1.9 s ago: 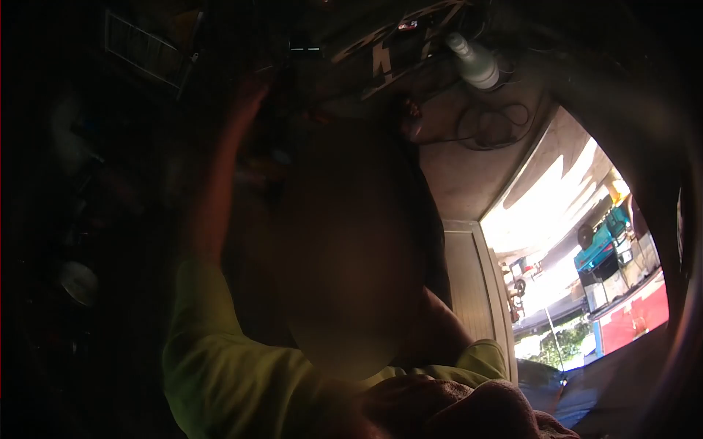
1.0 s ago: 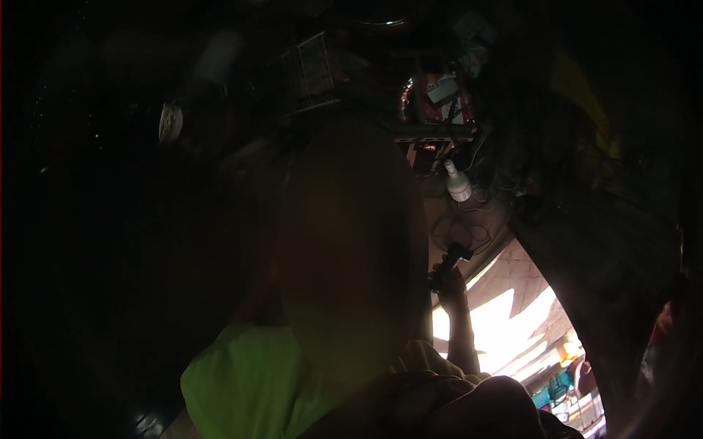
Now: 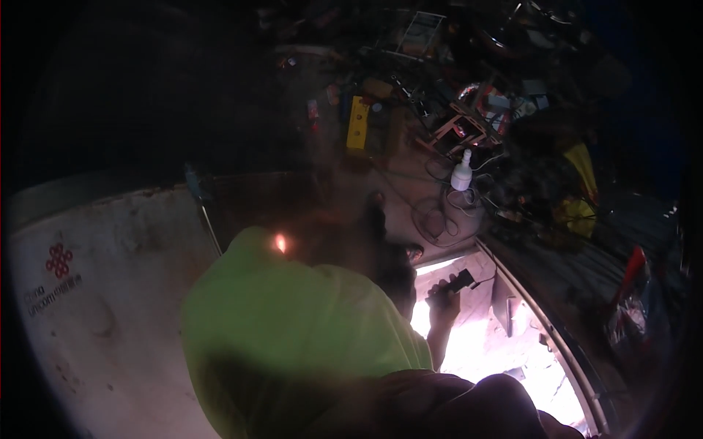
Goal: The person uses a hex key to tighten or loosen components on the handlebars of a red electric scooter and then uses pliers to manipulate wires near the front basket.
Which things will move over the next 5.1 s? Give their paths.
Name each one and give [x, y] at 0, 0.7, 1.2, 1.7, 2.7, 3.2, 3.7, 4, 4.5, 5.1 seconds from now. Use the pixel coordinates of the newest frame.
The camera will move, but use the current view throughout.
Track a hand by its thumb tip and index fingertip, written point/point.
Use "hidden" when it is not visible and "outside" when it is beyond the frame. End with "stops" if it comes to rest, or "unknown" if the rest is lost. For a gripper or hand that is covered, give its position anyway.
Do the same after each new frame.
black throttle grip with wire: [455, 284] [451, 359] [443, 366] [418, 387] [371, 390] [346, 399] [341, 399] [334, 401] hidden hidden
left hand: [347, 225]/[347, 225] [378, 241]/[377, 239] [368, 237]/[364, 236] [425, 262]/[420, 258] [484, 368]/[484, 366] [440, 387]/[441, 383] [416, 399]/[416, 396] [400, 417]/[400, 415] [368, 405]/[368, 404] [348, 416]/[348, 414]
right hand: [454, 290]/[452, 275] [438, 355]/[441, 351] [442, 364]/[439, 359] [423, 386]/[421, 382] [373, 392]/[374, 390] [350, 400]/[347, 399] [342, 400]/[342, 399] [336, 402]/[336, 401] [315, 398]/[315, 396] [304, 403]/[304, 401]

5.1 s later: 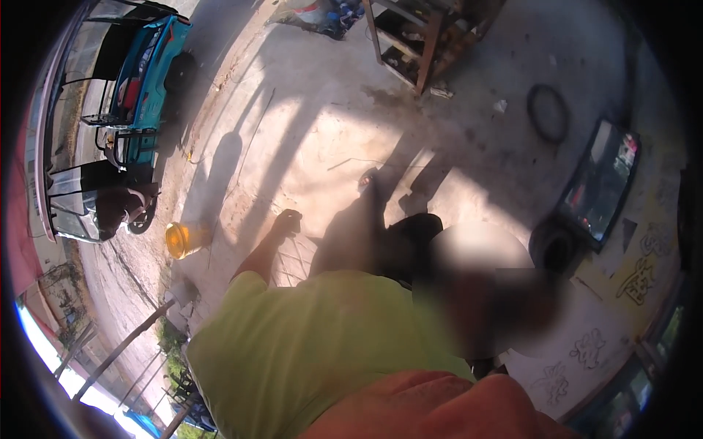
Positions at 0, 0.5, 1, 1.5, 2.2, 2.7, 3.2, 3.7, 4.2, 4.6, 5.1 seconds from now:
black throttle grip with wire: hidden [488, 166] [493, 176] [496, 183] [503, 171] [506, 168] [505, 182] [506, 169] [503, 176] [503, 168] [503, 174]
roll of black electrical tape: hidden hidden hidden [482, 178] [490, 167] [493, 165] [491, 180] [493, 168] [490, 175] [491, 167] [489, 173]
left hand: [299, 217]/[299, 215] [452, 135]/[448, 142] [499, 141]/[495, 144] [464, 79]/[462, 80] [442, 35]/[437, 35] [454, 24]/[453, 21] [410, 70]/[408, 68] [390, 45]/[389, 43] stops
right hand: [451, 240]/[451, 237] [474, 175]/[476, 168] [499, 144]/[499, 141] [486, 187]/[483, 186] [495, 170]/[493, 170] [499, 166]/[498, 167] [498, 184]/[497, 184] [499, 169]/[498, 170] [496, 177]/[494, 177] [497, 168]/[496, 169] [496, 175]/[495, 174]

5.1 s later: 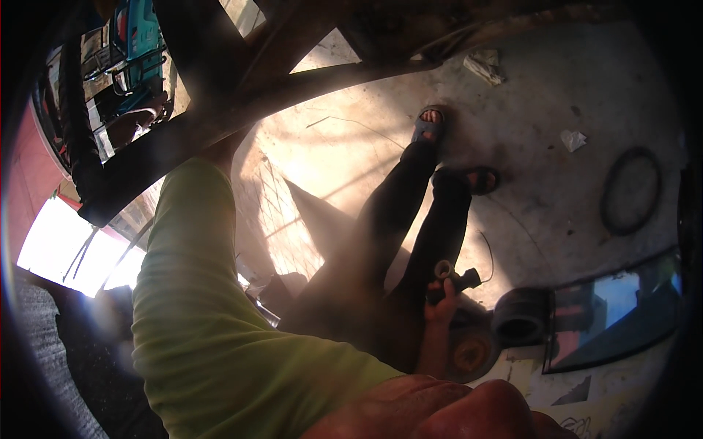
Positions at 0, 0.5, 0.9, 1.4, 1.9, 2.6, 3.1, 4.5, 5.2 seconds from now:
black throttle grip with wire: [458, 283] [458, 283] [459, 283] [462, 281] [469, 281] [456, 286] [316, 268] [93, 33] hidden
roll of black electrical tape: [443, 269] [443, 268] [444, 269] [446, 268] [453, 268] [438, 276] [303, 257] [97, 41] hidden
left hand: [268, 35]/[272, 25] [276, 28]/[277, 16] [279, 25]/[279, 13] [280, 32]/[281, 19] [304, 121]/[307, 114] [315, 229]/[323, 217] [200, 219]/[205, 220] [145, 108]/[145, 110] [150, 42]/[154, 44]
right hand: [444, 281]/[452, 272] [448, 279]/[448, 275] [448, 279]/[449, 274] [451, 279]/[455, 272] [456, 279]/[459, 270] [438, 287]/[449, 276] [304, 269]/[313, 259] [92, 49]/[98, 37] unknown

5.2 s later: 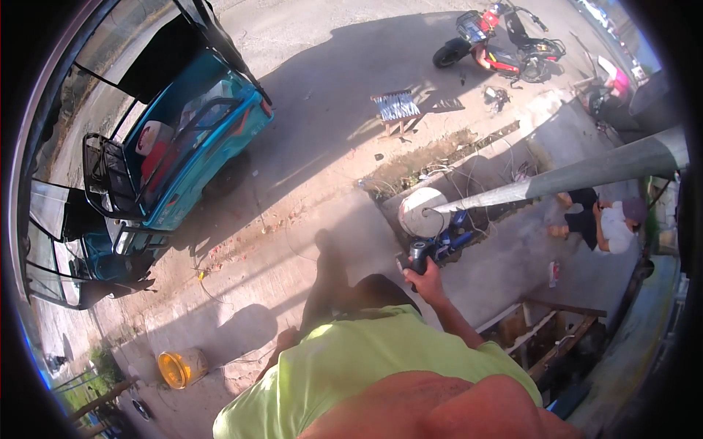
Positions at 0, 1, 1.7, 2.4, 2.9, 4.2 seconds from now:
black throttle grip with wire: [418, 258] [405, 81] [417, 33] [476, 17] [485, 9] [486, 22]
roll of black electrical tape: [403, 262] [395, 78] [412, 27] [471, 11] [489, 5] [486, 22]
left hand: [299, 333]/[297, 334] [301, 110]/[303, 116] [321, 23]/[321, 26] [361, 18]/[357, 19] outside outside
right hand: [407, 271]/[411, 260] [394, 79]/[398, 80] [408, 27]/[413, 30] [468, 10]/[472, 13] [490, 4]/[489, 6] [482, 16]/[481, 23]

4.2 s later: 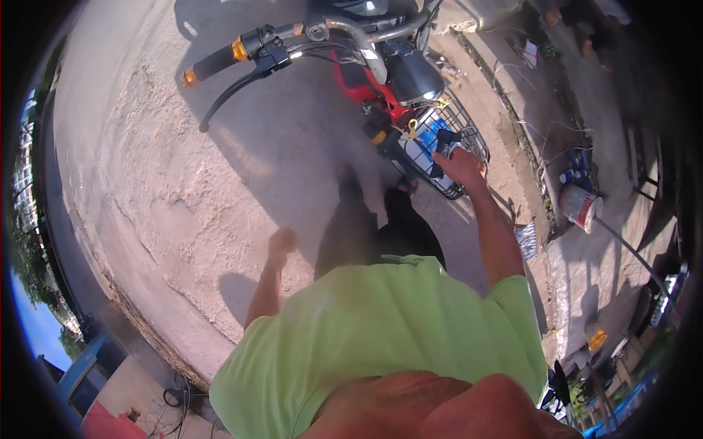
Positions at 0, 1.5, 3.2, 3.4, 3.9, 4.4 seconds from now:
black throttle grip with wire: [446, 143] [431, 156] hidden hidden hidden hidden
roll of black electrical tape: [456, 150] [421, 211] [293, 123] [266, 119] [202, 115] hidden
thin metal hex key: hidden hidden hidden [245, 83] [248, 46] [276, 44]
left hand: [289, 234]/[292, 231] [328, 206]/[334, 210] [243, 107]/[250, 106] [242, 76]/[247, 78] [252, 41]/[255, 46] [259, 46]/[268, 51]
right hand: [435, 156]/[452, 159] [434, 198]/[417, 199] [308, 111]/[309, 106] [282, 110]/[285, 112] [202, 118]/[223, 118] [190, 110]/[194, 114]

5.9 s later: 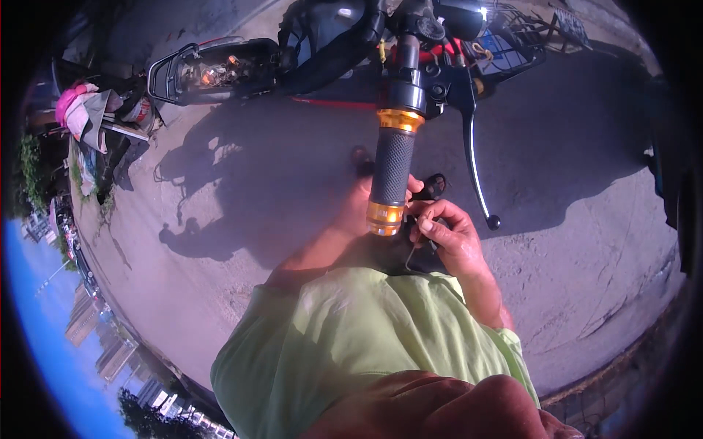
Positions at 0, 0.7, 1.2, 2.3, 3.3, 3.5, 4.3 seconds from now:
roll of black electrical tape: hidden [459, 232] [423, 234] [370, 224] [340, 228] [338, 234] [334, 241]
thin metal hex key: hidden hidden [400, 208] [354, 196] [312, 216] [312, 222] [315, 233]
thin metal hex key: [412, 254] [460, 206] [434, 206] hidden hidden hidden hidden
left hand: [402, 195]/[407, 191] [439, 230]/[440, 228] [394, 215]/[395, 219] [349, 204]/[345, 199] [316, 215]/[313, 215] [316, 222]/[313, 222] [317, 233]/[316, 234]
right hand: [423, 221]/[425, 222] [449, 222]/[454, 221] [427, 222]/[423, 208] [374, 214]/[374, 209] [349, 219]/[343, 216] [347, 225]/[342, 223] [340, 233]/[337, 229]

